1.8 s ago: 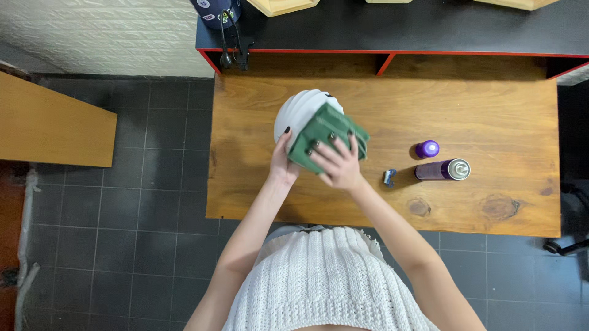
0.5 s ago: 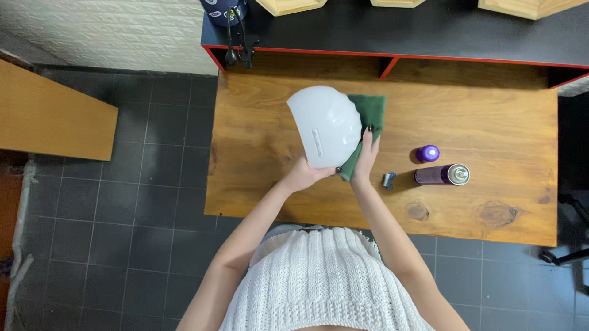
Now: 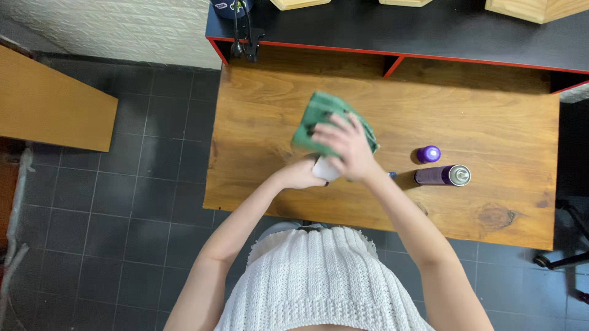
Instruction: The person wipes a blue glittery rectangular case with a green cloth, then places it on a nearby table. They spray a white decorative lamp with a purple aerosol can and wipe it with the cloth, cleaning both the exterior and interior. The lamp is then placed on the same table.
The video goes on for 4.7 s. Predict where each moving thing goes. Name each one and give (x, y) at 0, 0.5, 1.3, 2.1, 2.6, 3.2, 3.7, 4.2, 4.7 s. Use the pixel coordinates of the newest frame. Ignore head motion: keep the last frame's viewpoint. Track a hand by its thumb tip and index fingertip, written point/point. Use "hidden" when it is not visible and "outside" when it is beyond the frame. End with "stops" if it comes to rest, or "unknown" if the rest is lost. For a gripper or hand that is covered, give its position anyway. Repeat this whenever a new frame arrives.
white dome nail lamp: (333, 144) (328, 148) (318, 131) (320, 141) (339, 156) (320, 137) (328, 158) (335, 157) (321, 149)
green cloth: (331, 125) (324, 133) (345, 125) (342, 125) (341, 125) (328, 158) (350, 146) (363, 142) (365, 137)
left hand: (324, 182)/(327, 166) (326, 190)/(324, 176) (326, 175)/(324, 150) (327, 179)/(325, 152) (331, 196)/(335, 176) (304, 129)/(327, 138) (306, 133)/(318, 138) (297, 146)/(295, 145) (304, 157)/(307, 154)
right hand: (325, 161)/(311, 136) (307, 169)/(300, 146) (351, 136)/(350, 109) (347, 131)/(344, 109) (334, 115)/(329, 108) (314, 189)/(305, 172) (343, 161)/(332, 151) (358, 144)/(360, 122) (374, 126)/(373, 124)

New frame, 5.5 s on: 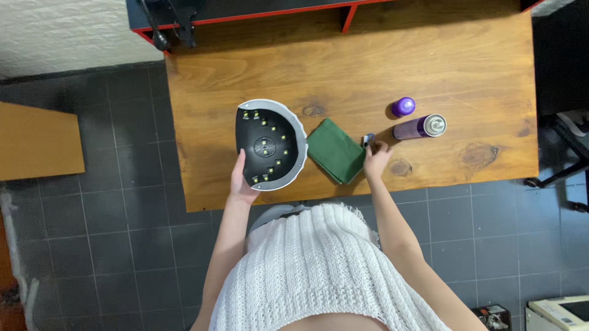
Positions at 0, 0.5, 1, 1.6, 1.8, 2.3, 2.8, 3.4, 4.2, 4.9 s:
white dome nail lamp: (271, 145) (281, 135) (285, 126) (274, 114) (274, 116) (292, 129) (264, 112) (292, 119) (282, 117) (266, 133)
small blue brush: (367, 141) (361, 129) (313, 133) (296, 147) (298, 144) (275, 96) (278, 155) (285, 104) (273, 155) (378, 140)
left hand: (244, 143)/(260, 141) (249, 131)/(272, 129) (254, 121)/(277, 122) (239, 110)/(267, 106) (237, 113)/(266, 109) (259, 122)/(286, 121) (231, 115)/(258, 106) (259, 116)/(283, 112) (251, 117)/(274, 109) (230, 130)/(255, 124)
right hand: (368, 146)/(377, 142) (365, 135)/(371, 132) (330, 132)/(333, 138) (317, 145)/(319, 153) (318, 141)/(323, 150) (300, 87)/(302, 93) (303, 150)/(307, 154) (298, 108)/(303, 104) (289, 151)/(291, 148) (378, 146)/(384, 143)

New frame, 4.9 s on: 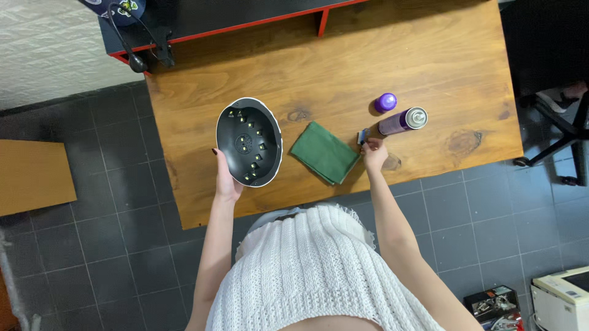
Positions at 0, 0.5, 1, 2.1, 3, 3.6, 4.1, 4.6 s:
white dome nail lamp: (249, 143) (255, 142) (259, 137) (254, 129) (263, 132) (256, 125) (246, 127) (263, 125)
green cloth: (324, 153) (322, 153) (286, 128) (273, 125) (280, 125) (243, 154) (262, 116) (249, 144)
left hand: (213, 144)/(238, 135) (218, 143)/(244, 133) (224, 137)/(249, 128) (230, 128)/(249, 121) (227, 131)/(254, 120) (228, 130)/(252, 119) (215, 127)/(243, 112) (235, 131)/(254, 121)
right hand: (365, 143)/(370, 139) (333, 148)/(343, 134) (301, 142)/(307, 112) (277, 146)/(260, 123) (296, 146)/(284, 125) (253, 169)/(235, 158) (268, 137)/(253, 114) (260, 165)/(240, 148)

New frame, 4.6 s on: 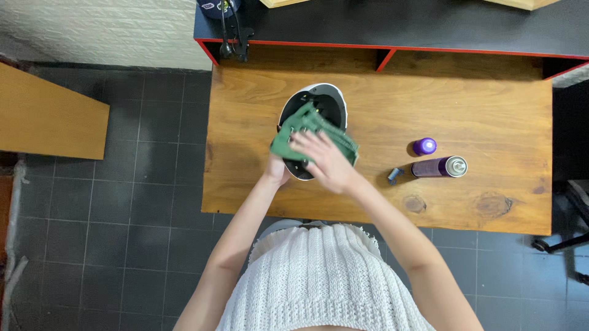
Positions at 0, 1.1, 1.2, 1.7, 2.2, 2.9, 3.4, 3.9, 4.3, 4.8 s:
white dome nail lamp: (312, 131) (310, 127) (313, 128) (307, 127) (325, 146) (304, 130) (305, 132) (302, 118) (303, 130) (301, 125)
green cloth: (313, 137) (315, 142) (315, 130) (310, 145) (322, 105) (334, 102) (338, 110) (311, 153) (334, 129) (335, 104)
left hand: (286, 129)/(305, 126) (282, 124)/(303, 119) (281, 125)/(302, 119) (277, 127)/(293, 119) (298, 132)/(318, 130) (268, 121)/(296, 117) (273, 126)/(300, 122) (273, 125)/(303, 121) (269, 124)/(296, 119) (265, 120)/(292, 112)
right hand: (304, 164)/(289, 144) (310, 165)/(296, 147) (307, 155)/(295, 133) (299, 163)/(286, 148) (303, 131)/(296, 105) (339, 132)/(335, 110) (338, 143)/(336, 121) (299, 187)/(292, 165) (332, 164)/(324, 141) (340, 137)/(332, 117)

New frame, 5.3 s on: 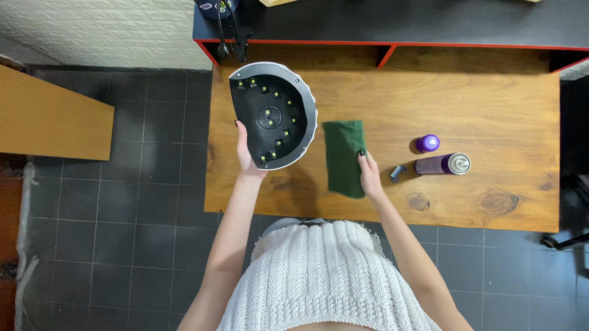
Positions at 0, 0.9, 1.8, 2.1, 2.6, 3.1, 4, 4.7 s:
white dome nail lamp: (273, 116) (297, 123) (304, 122) (299, 120) (283, 130) (298, 131) (319, 142) (309, 126)
green cloth: (345, 158) (338, 178) (338, 178) (338, 178) (340, 175) (339, 132) (347, 99) (314, 151)
left hand: (236, 112)/(266, 103) (261, 119)/(290, 113) (268, 117)/(297, 113) (262, 121)/(288, 115) (246, 125)/(273, 118) (266, 125)/(292, 120) (291, 131)/(315, 128) (279, 124)/(307, 122)
right hand: (360, 154)/(355, 145) (319, 173)/(321, 143) (330, 160)/(331, 159) (347, 157)/(344, 158) (348, 170)/(355, 165) (344, 150)/(333, 135) (326, 129)/(325, 99) (300, 179)/(291, 153)

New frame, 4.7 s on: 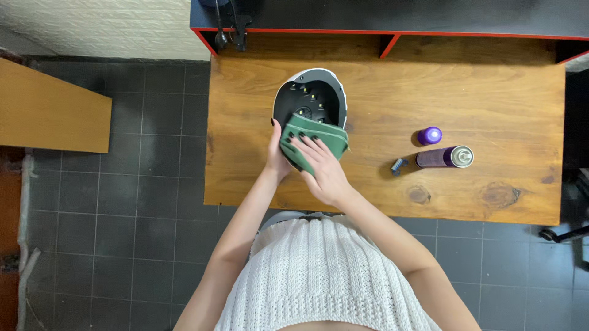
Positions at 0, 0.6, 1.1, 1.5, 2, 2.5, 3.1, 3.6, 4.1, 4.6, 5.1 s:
white dome nail lamp: (309, 118) (295, 115) (298, 125) (286, 133) (312, 143) (291, 163) (173, 250) (60, 295) outside outside outside
green cloth: (314, 143) (314, 124) (320, 143) (343, 160) (344, 167) (344, 167) (344, 167) hidden hidden hidden hidden
left hand: (278, 116)/(307, 113) (265, 113)/(286, 108) (266, 121)/(288, 116) (259, 133)/(274, 126) (309, 167)/(308, 142) (297, 194)/(262, 159) (176, 280)/(145, 267) (58, 327)/(24, 319) outside outside outside
right hand: (300, 172)/(290, 146) (305, 149)/(301, 125) (320, 170)/(314, 148) (360, 140)/(359, 142) (350, 128)/(337, 125) (310, 148)/(304, 131) (182, 224)/(180, 213) (73, 263)/(74, 253) outside outside outside

